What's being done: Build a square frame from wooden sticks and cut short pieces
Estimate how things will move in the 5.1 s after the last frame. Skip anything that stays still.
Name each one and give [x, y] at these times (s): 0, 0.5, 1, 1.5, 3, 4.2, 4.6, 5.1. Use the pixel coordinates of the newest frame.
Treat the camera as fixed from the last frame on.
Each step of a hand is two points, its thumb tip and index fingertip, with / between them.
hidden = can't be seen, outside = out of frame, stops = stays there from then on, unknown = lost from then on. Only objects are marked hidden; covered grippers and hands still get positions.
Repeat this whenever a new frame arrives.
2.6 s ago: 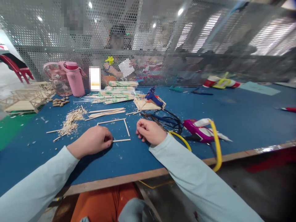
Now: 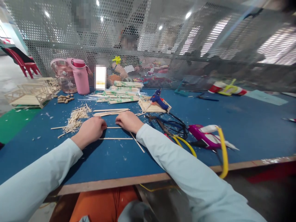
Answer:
long wooden stick: [114, 128] [114, 127] [119, 124] [119, 124] [119, 124] [117, 123] [107, 126] [106, 124]
short wooden stick: [137, 142] [137, 142] [137, 142] [136, 136] [131, 129] [130, 131] hidden hidden
short wooden stick: [102, 121] [102, 121] [102, 121] [102, 121] [102, 121] [102, 121] [97, 129] [97, 130]
left hand: [125, 127]/[126, 130] [126, 126]/[126, 129] [136, 139]/[133, 140] [133, 140]/[133, 144] [133, 143]/[132, 148] [135, 138]/[133, 139] [121, 122]/[120, 120] [121, 124]/[122, 124]
right hand: [138, 124]/[138, 124] [143, 117]/[142, 119] [165, 122]/[164, 120] [157, 138]/[159, 142] [153, 132]/[154, 137] [149, 130]/[154, 134] [133, 128]/[132, 126] [132, 124]/[132, 126]

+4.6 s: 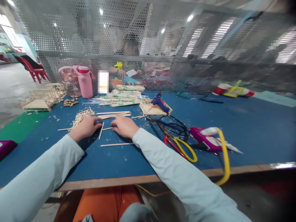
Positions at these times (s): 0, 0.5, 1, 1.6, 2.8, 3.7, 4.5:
long wooden stick: [110, 128] [110, 126] [111, 125] [111, 125] [121, 125] stops
long wooden stick: [117, 144] [117, 144] [117, 144] [117, 144] [117, 144] [121, 144] [125, 151]
short wooden stick: [101, 131] [101, 132] [102, 134] [103, 135] [106, 135] [107, 123] [110, 129]
left hand: [123, 125]/[123, 122] [124, 127]/[125, 126] [124, 130]/[125, 128] [124, 130]/[124, 131] [125, 127]/[126, 124] [135, 147]/[138, 143] [135, 151]/[138, 154]
right hand: [135, 130]/[134, 128] [134, 127]/[134, 128] [136, 126]/[134, 128] [137, 125]/[135, 128] [159, 140]/[157, 138] [163, 143]/[157, 141] [158, 150]/[155, 149]

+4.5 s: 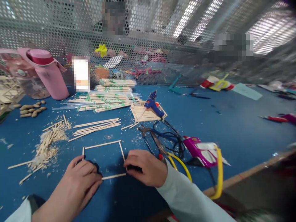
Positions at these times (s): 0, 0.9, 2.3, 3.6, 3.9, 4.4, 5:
long wooden stick: [102, 145] [102, 145] [97, 144] [96, 145] [95, 145] [98, 144] [98, 144]
long wooden stick: [108, 178] [103, 173] [100, 174] stops
short wooden stick: [123, 157] [119, 152] [123, 162] hidden hidden [119, 155] [119, 153]
short wooden stick: [83, 153] [79, 153] [79, 163] [77, 164] stops
left hand: [120, 180]/[124, 181] [121, 175]/[123, 177] [98, 154]/[105, 136] [100, 156]/[108, 137] [100, 156]/[108, 137] [102, 178]/[104, 142] [104, 178]/[108, 145]
right hand: [148, 172]/[145, 170] [148, 166]/[144, 165] [130, 142]/[129, 143] [129, 140]/[128, 143] [129, 141]/[128, 142] [151, 159]/[147, 153] [144, 169]/[143, 169]

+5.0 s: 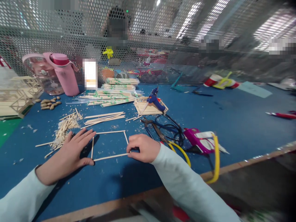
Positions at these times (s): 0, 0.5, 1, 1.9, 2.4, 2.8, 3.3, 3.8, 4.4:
right hand: [149, 156]/[148, 156] [150, 156]/[150, 155] [154, 154]/[154, 153] [159, 147]/[151, 137] [159, 148]/[148, 137] [158, 148]/[148, 138] stops

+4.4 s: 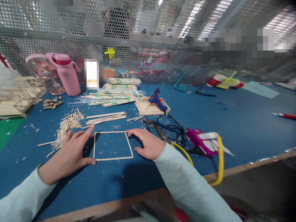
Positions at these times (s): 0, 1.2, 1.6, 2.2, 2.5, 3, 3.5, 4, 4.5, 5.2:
left hand: [118, 159]/[115, 126] [116, 161]/[119, 140] [116, 161]/[119, 144] [116, 162]/[118, 145] [116, 161]/[118, 143] [118, 159]/[118, 130] [117, 159]/[118, 130] [117, 159]/[119, 131] [114, 158]/[119, 130] [115, 150]/[119, 134]
right hand: [158, 149]/[150, 140] [154, 149]/[147, 146] [152, 148]/[148, 147] [156, 165]/[152, 146] [155, 161]/[151, 142] [155, 160]/[146, 131] [154, 160]/[146, 126] stops

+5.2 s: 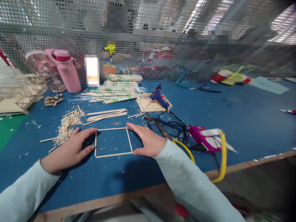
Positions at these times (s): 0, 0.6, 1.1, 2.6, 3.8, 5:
left hand: [116, 147]/[120, 131] [118, 146]/[118, 126] [118, 151]/[116, 149] [119, 158]/[121, 140] [119, 156]/[121, 132] [120, 156]/[117, 142]

